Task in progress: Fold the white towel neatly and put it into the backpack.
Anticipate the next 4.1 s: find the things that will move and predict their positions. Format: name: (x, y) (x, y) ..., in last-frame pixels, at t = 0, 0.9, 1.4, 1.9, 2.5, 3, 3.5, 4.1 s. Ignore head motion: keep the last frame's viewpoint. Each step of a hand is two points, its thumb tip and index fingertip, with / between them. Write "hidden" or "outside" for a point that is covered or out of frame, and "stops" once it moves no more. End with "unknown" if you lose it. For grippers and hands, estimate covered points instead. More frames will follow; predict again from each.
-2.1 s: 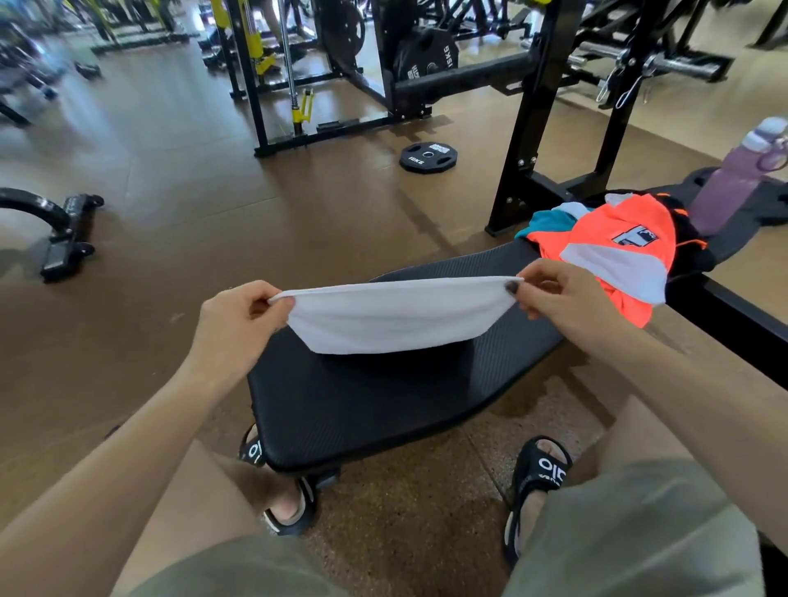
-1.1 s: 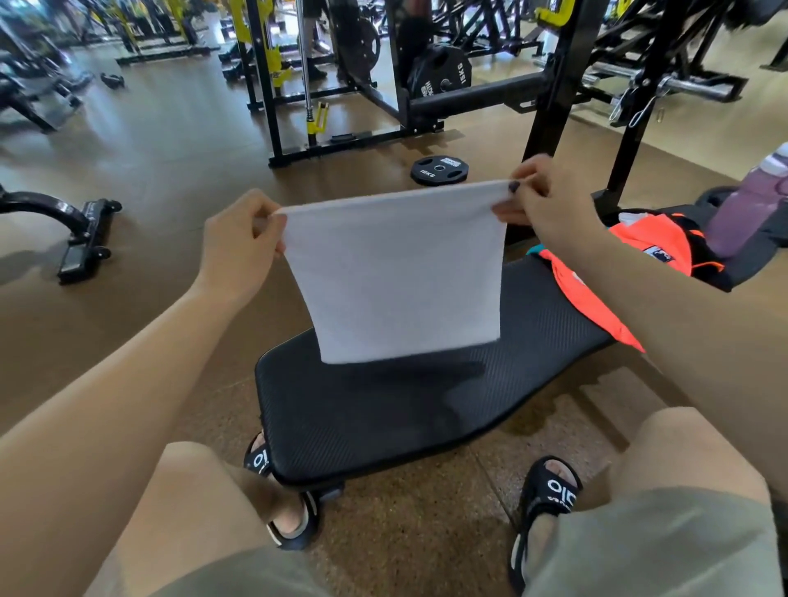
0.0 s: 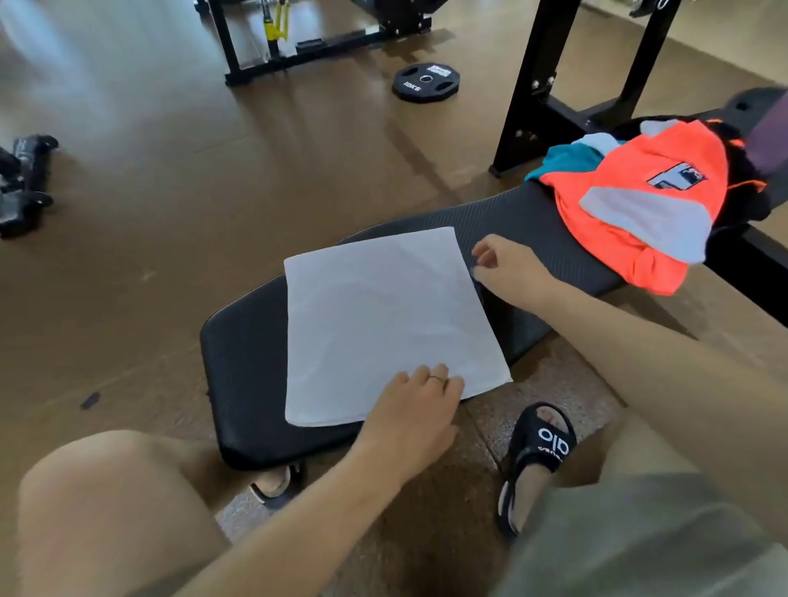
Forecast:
white towel: (384, 326) (396, 321) (359, 322) (340, 338) (337, 342) (334, 343) (335, 327) (341, 365)
left hand: (452, 420)/(448, 379) (491, 400)/(495, 382) (354, 376)/(338, 393) (280, 400)/(269, 422) (270, 394)/(268, 404) (258, 386)/(252, 384) (273, 379)/(268, 386) (288, 434)/(297, 431)
right hand: (475, 270)/(473, 257) (470, 224)/(472, 222) (415, 231)/(400, 224) (340, 239)/(345, 241) (345, 242)/(342, 248) (338, 241)/(342, 228) (322, 426)/(327, 349) (377, 455)/(354, 409)

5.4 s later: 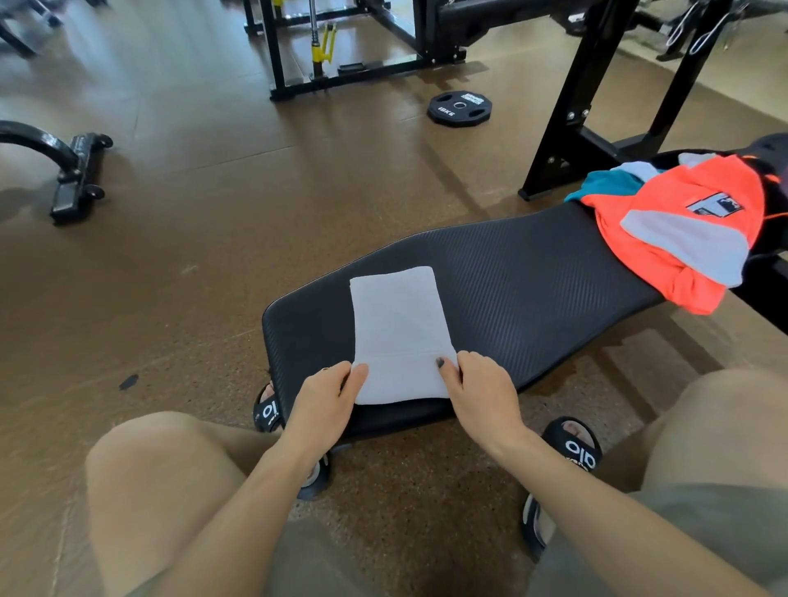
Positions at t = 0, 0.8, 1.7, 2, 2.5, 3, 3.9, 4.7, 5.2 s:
white towel: (399, 336) (399, 330) (399, 346) (398, 347) (398, 342) (408, 355) (469, 370) outside outside
left hand: (363, 364)/(346, 397) (363, 390)/(379, 370) (371, 365)/(369, 357) (366, 363)/(353, 345) (368, 386)/(381, 368) (384, 377)/(379, 369) (460, 396)/(476, 363) outside outside
right hand: (444, 355)/(455, 385) (440, 354)/(441, 356) (439, 331)/(441, 334) (431, 332)/(444, 337) (429, 334)/(440, 336) (438, 369)/(438, 357) (471, 342)/(468, 349) outside outside

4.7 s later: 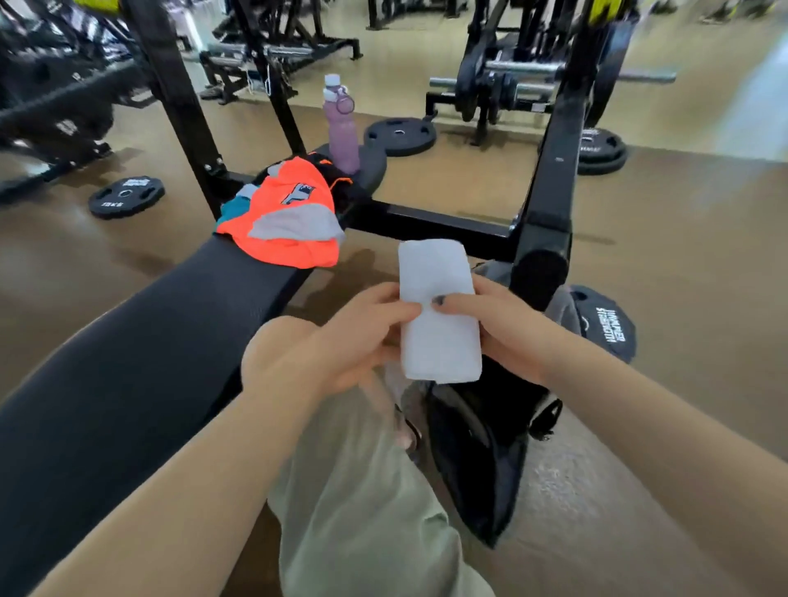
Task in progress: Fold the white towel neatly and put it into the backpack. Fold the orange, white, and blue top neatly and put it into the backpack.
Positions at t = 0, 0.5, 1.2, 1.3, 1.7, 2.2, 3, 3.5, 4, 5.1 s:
white towel: (438, 311) (483, 458) (478, 413) (469, 396) (455, 407) hidden hidden hidden hidden hidden
orange, white and blue top: (286, 215) (286, 215) (286, 215) (286, 215) (286, 215) (286, 215) (281, 212) (216, 284) (183, 331) (163, 366)
gray and black backpack: (495, 400) (494, 368) (484, 377) (481, 377) (483, 371) (441, 323) stops
left hand: (418, 309)/(428, 296) (449, 386)/(463, 366) (424, 377)/(411, 385) (414, 391)/(412, 384) (410, 383)/(413, 385) (351, 293)/(358, 295) (249, 281)/(242, 268) (179, 288)/(193, 302) (103, 380)/(86, 373) outside
right hand: (435, 307)/(424, 284) (475, 454)/(482, 439) (479, 411)/(476, 392) (482, 416)/(483, 385) (456, 405)/(450, 379) (416, 345)/(404, 336) (300, 253)/(302, 245) (162, 320)/(160, 311) (197, 344)/(199, 332) (209, 360)/(208, 320)

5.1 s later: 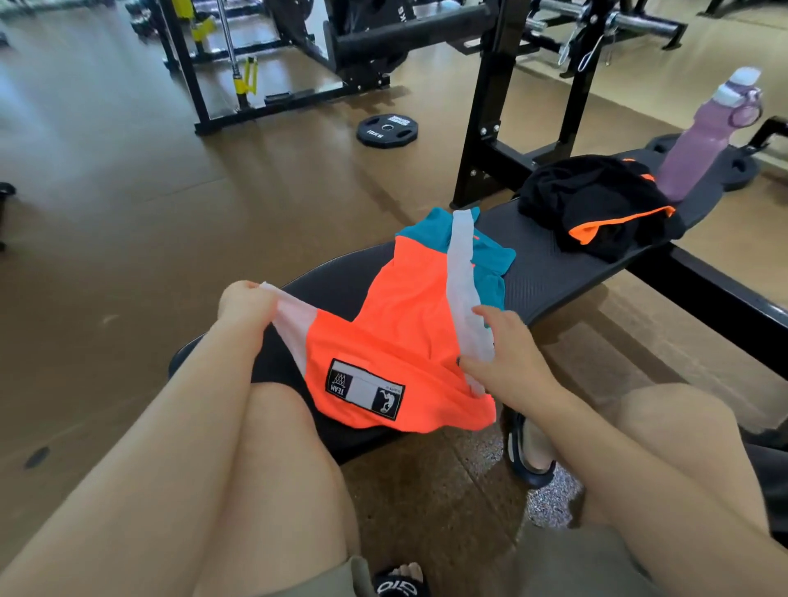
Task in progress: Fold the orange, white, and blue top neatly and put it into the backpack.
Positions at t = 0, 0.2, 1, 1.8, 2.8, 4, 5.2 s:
orange, white and blue top: (406, 332) (408, 328) (395, 319) (395, 309) (394, 305) (375, 332) (377, 348)
left hand: (263, 295)/(266, 296) (335, 300)/(316, 263) (256, 310)/(266, 304) (319, 276)/(330, 281) (318, 382)/(295, 317) (210, 393)/(201, 403) (236, 461)/(232, 446)
right hand: (460, 360)/(473, 315) (434, 370)/(445, 336) (454, 306)/(455, 298) (419, 299)/(414, 279) (515, 317)/(514, 302) (390, 382)/(394, 391) (389, 401)/(389, 393)

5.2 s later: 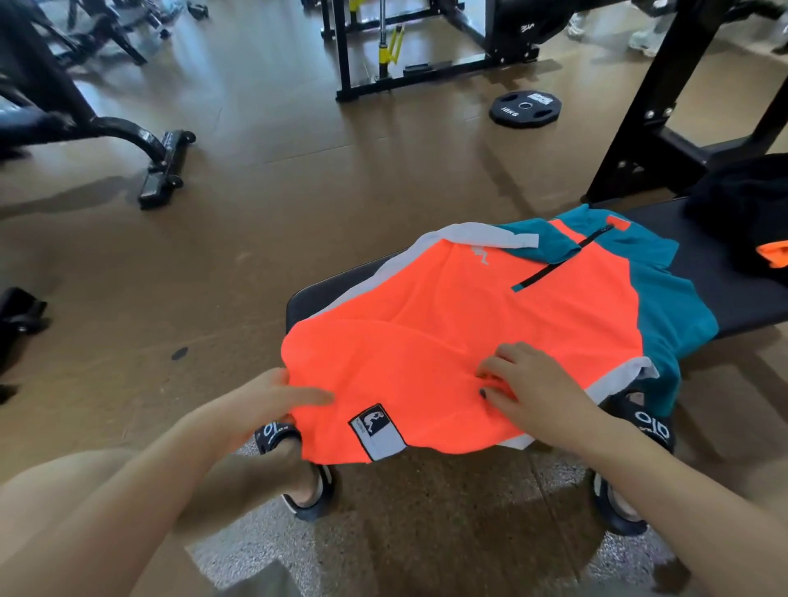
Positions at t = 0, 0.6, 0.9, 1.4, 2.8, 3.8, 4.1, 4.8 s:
orange, white and blue top: (486, 332) (485, 328) (486, 328) (481, 329) (478, 307) (502, 314) (504, 315) (493, 330)
left hand: (330, 403)/(328, 389) (272, 355)/(245, 368) (306, 318)/(302, 306) (313, 282)/(311, 288) (293, 354)/(285, 373) (388, 339)/(360, 327) (350, 364)/(343, 371) (308, 401)/(292, 421)
right hand: (483, 391)/(483, 382) (491, 382)/(489, 373) (468, 343)/(467, 335) (416, 306)/(404, 285) (386, 406)/(392, 382) (422, 319)/(429, 343) (417, 333)/(414, 343) (408, 390)/(398, 348)

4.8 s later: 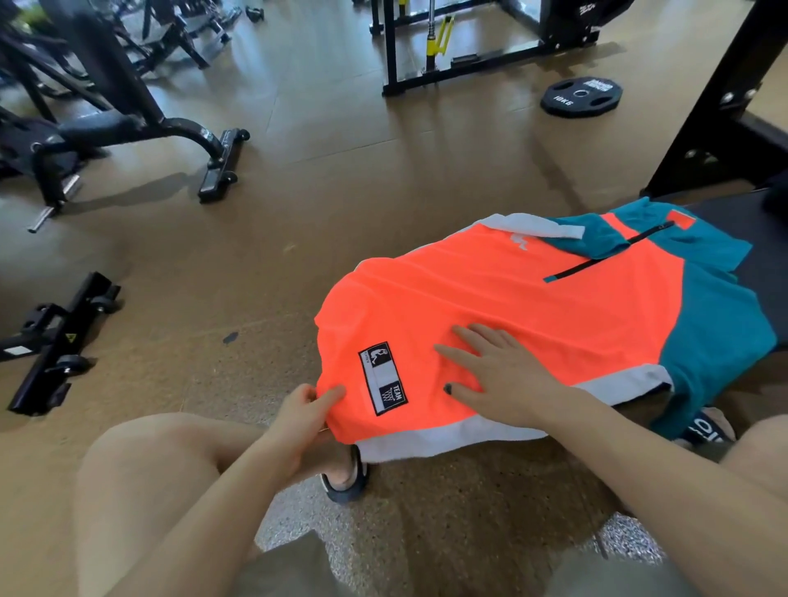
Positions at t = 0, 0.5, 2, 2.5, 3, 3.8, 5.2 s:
orange, white and blue top: (536, 326) (516, 325) (513, 326) (518, 324) (519, 319) (516, 325) (515, 337)
left hand: (346, 386)/(331, 404) (335, 360)/(334, 379) (470, 380)/(458, 336) (588, 261)/(578, 252) (576, 252)/(573, 223) (483, 451)/(501, 393) (435, 496)/(457, 470)
right hand: (444, 382)/(436, 340) (476, 359)/(471, 317) (530, 366)/(541, 321) (598, 308)/(613, 268) (623, 311)/(634, 273) (679, 341)/(735, 309) (719, 386)/(731, 396)

